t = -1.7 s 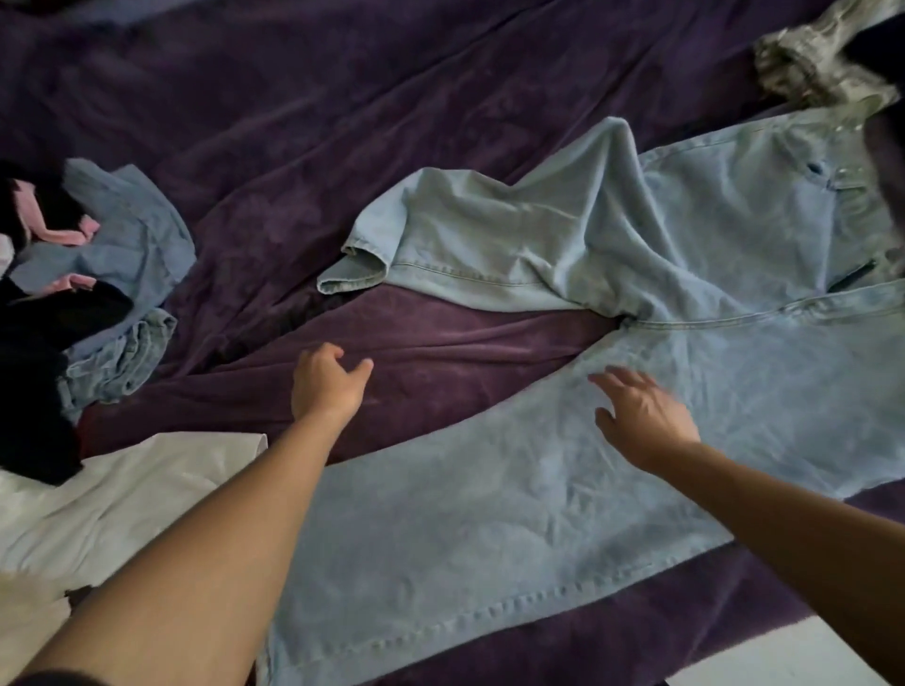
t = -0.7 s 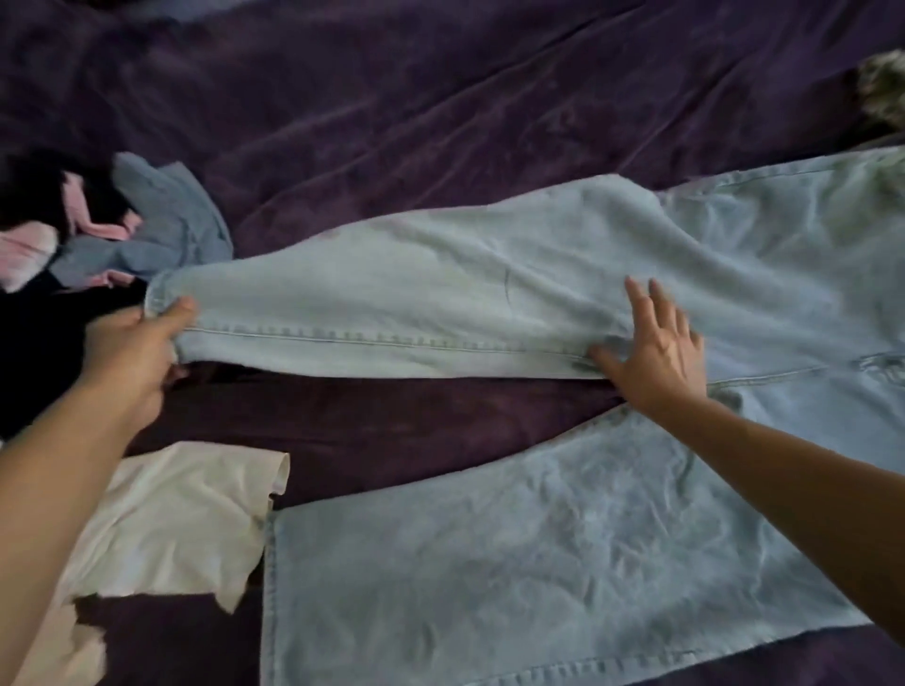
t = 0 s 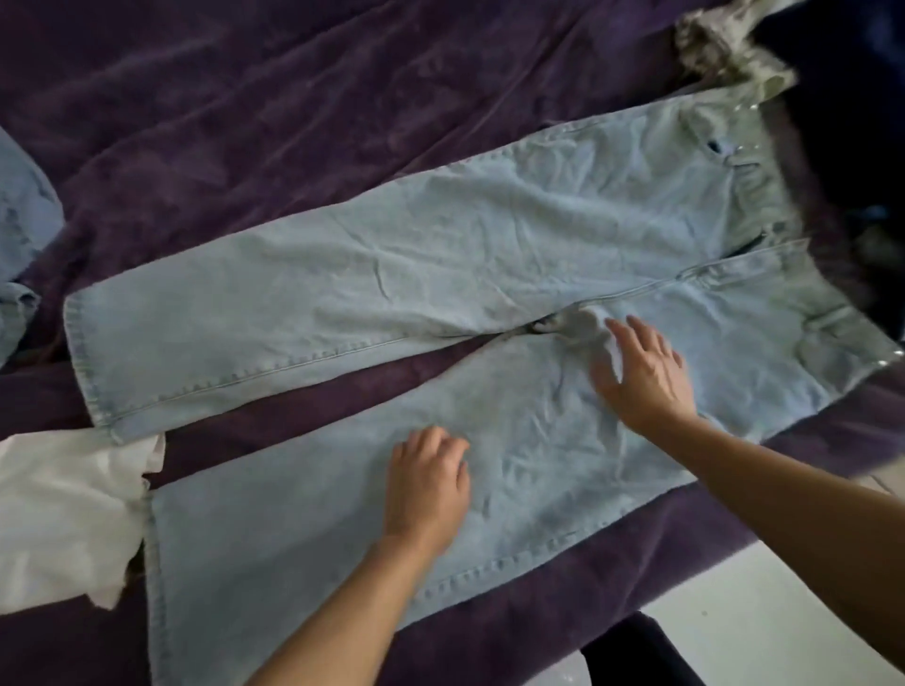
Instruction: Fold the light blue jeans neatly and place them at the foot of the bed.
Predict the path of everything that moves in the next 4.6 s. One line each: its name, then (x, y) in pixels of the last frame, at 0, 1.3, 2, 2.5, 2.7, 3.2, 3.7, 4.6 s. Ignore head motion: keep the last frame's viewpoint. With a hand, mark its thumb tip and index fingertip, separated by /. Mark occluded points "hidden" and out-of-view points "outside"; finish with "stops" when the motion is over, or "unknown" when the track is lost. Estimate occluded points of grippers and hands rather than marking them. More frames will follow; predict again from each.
light blue jeans: (516, 347) (557, 218) (520, 235) (441, 271) (437, 275) (429, 268) (423, 262) (563, 207)
left hand: (464, 475)/(465, 461) (435, 138)/(418, 126) (358, 489)/(319, 468) (212, 510)/(169, 455) (150, 447)/(150, 452) (54, 308)/(76, 336) (143, 373)/(138, 382) (503, 167)/(498, 178)
right hand: (594, 368)/(611, 318) (794, 64)/(777, 81) (571, 310)/(557, 267) (365, 341)/(390, 300) (351, 343)/(387, 299) (347, 337)/(370, 294) (313, 361)/(312, 306) (604, 202)/(603, 175)

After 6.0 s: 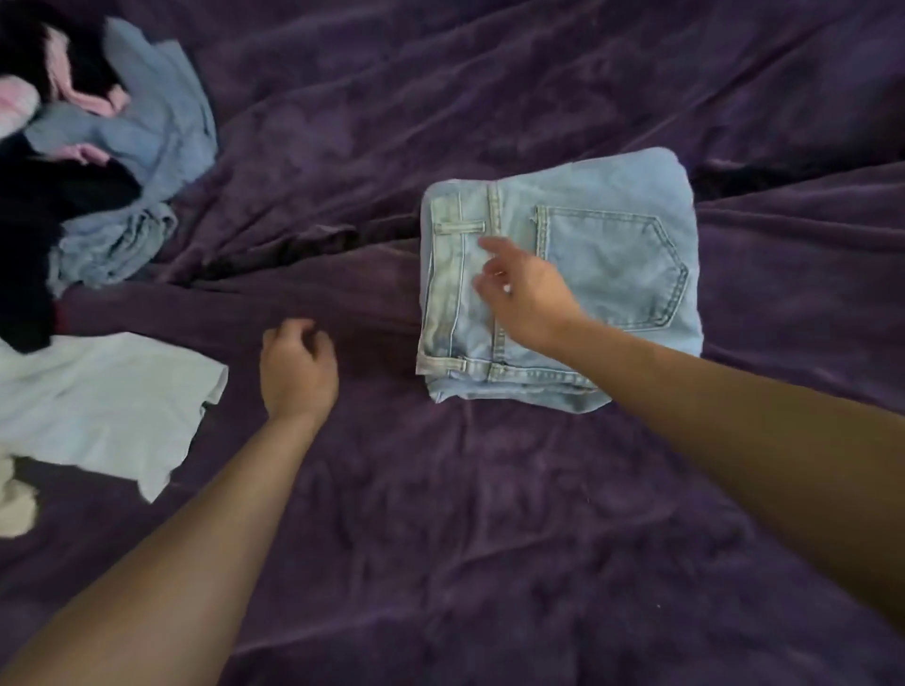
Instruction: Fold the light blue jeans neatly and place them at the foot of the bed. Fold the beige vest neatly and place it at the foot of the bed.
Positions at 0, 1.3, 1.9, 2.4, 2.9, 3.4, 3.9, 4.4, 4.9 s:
light blue jeans: (566, 276) (827, 550) outside outside outside outside stops
left hand: (318, 335)/(310, 324) (735, 400)/(699, 348) unknown
right hand: (477, 276)/(480, 242) outside unknown

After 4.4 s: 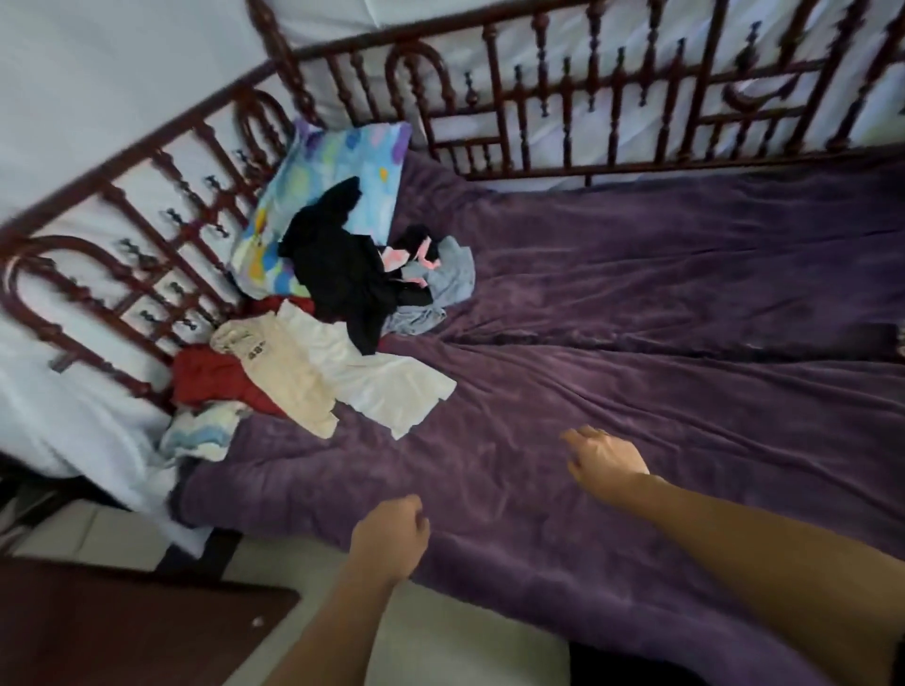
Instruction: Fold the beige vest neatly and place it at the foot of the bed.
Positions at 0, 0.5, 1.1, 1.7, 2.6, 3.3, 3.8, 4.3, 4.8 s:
beige printed vest: (279, 371) (279, 371) (279, 371) (289, 382) (310, 389) (389, 472) (394, 392) (455, 328) (649, 453)
left hand: (424, 510)/(418, 507) (263, 471)/(267, 463) (190, 397)/(197, 395) (203, 352)/(206, 344) (283, 368)/(277, 359) (354, 382)/(342, 373) (341, 200)/(360, 176) (491, 74)/(492, 44) (864, 350)/(885, 357)
right hand: (569, 455)/(562, 431) (379, 414)/(379, 399) (289, 383)/(296, 384) (262, 323)/(278, 321) (308, 360)/(295, 352) (413, 469)/(428, 515) (462, 350)/(463, 401) (531, 361)/(526, 381) (762, 548)/(746, 549)

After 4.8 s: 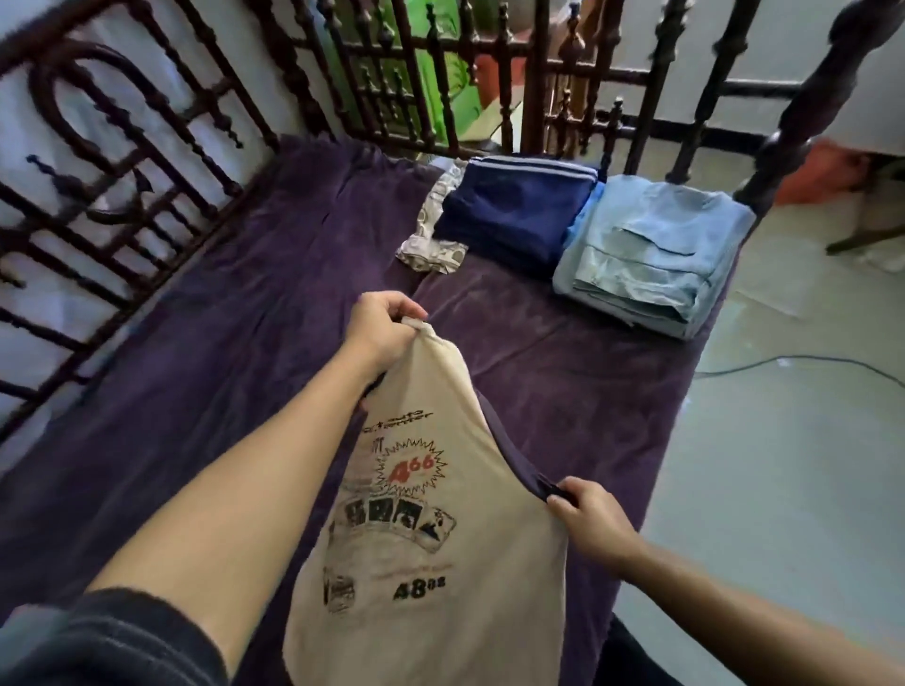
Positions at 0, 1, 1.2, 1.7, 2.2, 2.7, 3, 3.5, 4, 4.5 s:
beige printed vest: (431, 537) (512, 411) (504, 391) (504, 368) (496, 455) (456, 468) (442, 473) (456, 476) (496, 494) (457, 471)
left hand: (414, 330)/(426, 323) (500, 397)/(497, 386) (491, 391)/(494, 388) (432, 280)/(435, 255) (388, 529)/(359, 534) (282, 530)/(278, 535) (345, 544)/(342, 540) (571, 649)/(547, 621) (546, 667)/(548, 681) (412, 665)/(419, 648)
right hand: (547, 495)/(545, 508) (557, 338)/(550, 335) (591, 328)/(585, 325) (590, 323)/(588, 322) (452, 379)/(443, 380) (372, 370)/(368, 376) (454, 398)/(444, 390) (591, 365)/(600, 366) (621, 353)/(618, 351) (557, 310)/(552, 314)

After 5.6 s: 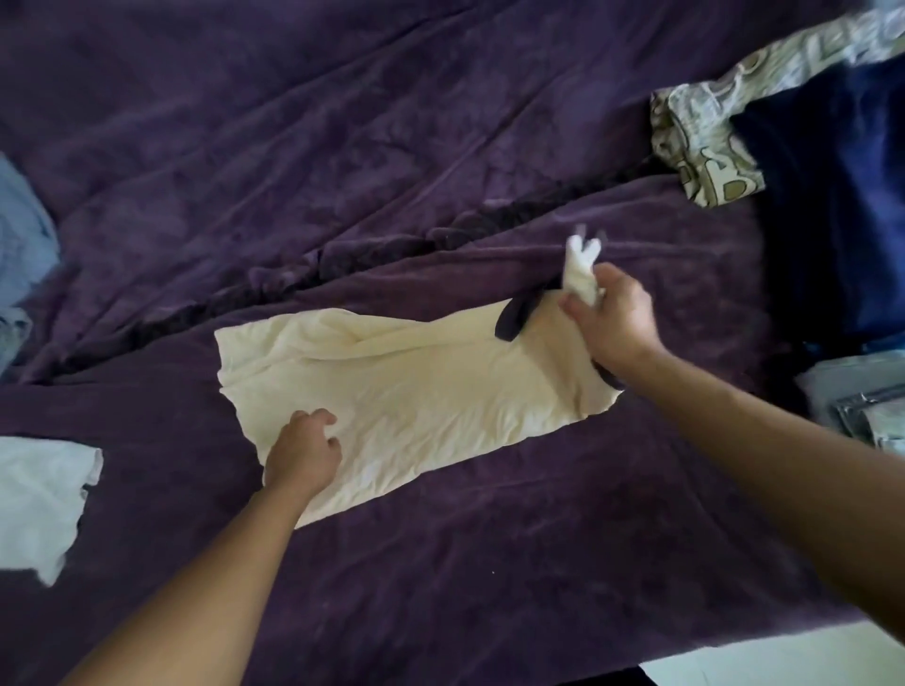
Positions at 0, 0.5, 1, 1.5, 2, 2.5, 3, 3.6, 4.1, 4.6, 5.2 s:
beige printed vest: (417, 389) (371, 394) (366, 404) (264, 438) (262, 443) (309, 467) outside outside outside outside outside
left hand: (331, 434)/(331, 416) (342, 425)/(350, 401) (359, 434)/(374, 410) (126, 527)/(142, 502) (304, 375)/(293, 327) (350, 381)/(322, 368) (484, 575)/(473, 529) outside outside outside outside
right hand: (563, 293)/(578, 292) (501, 356)/(505, 338) (461, 363)/(481, 346) (236, 466)/(255, 416) (371, 438)/(417, 412) (379, 496)/(391, 513) outside outside outside outside outside

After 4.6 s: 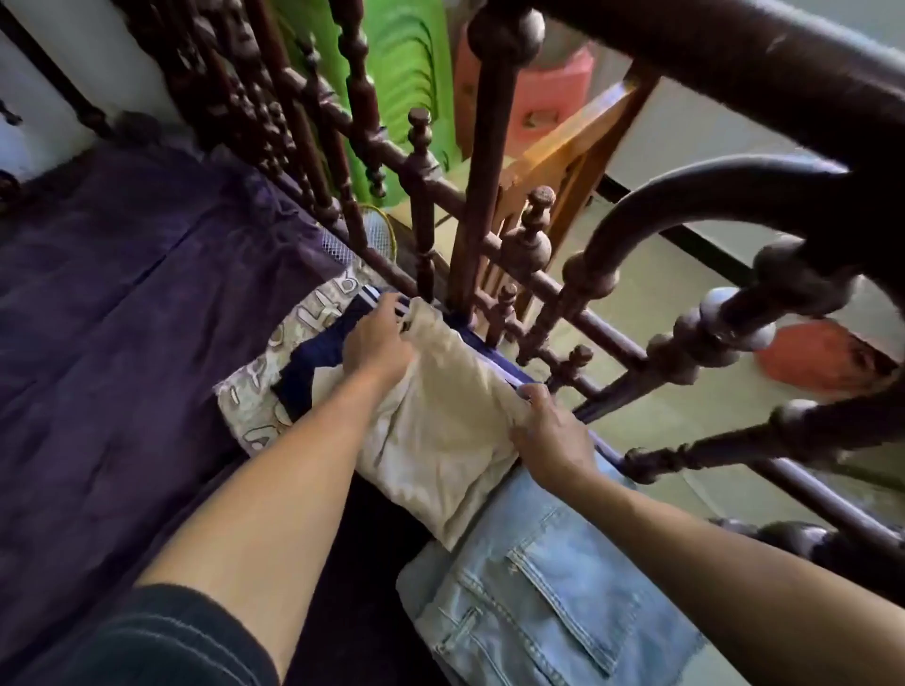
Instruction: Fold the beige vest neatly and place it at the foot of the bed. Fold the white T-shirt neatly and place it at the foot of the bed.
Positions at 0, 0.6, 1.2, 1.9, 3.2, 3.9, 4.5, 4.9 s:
left hand: (403, 335)/(397, 304) (385, 437)/(384, 429) unknown
right hand: (521, 426)/(522, 396) (501, 460)/(505, 450) outside unknown

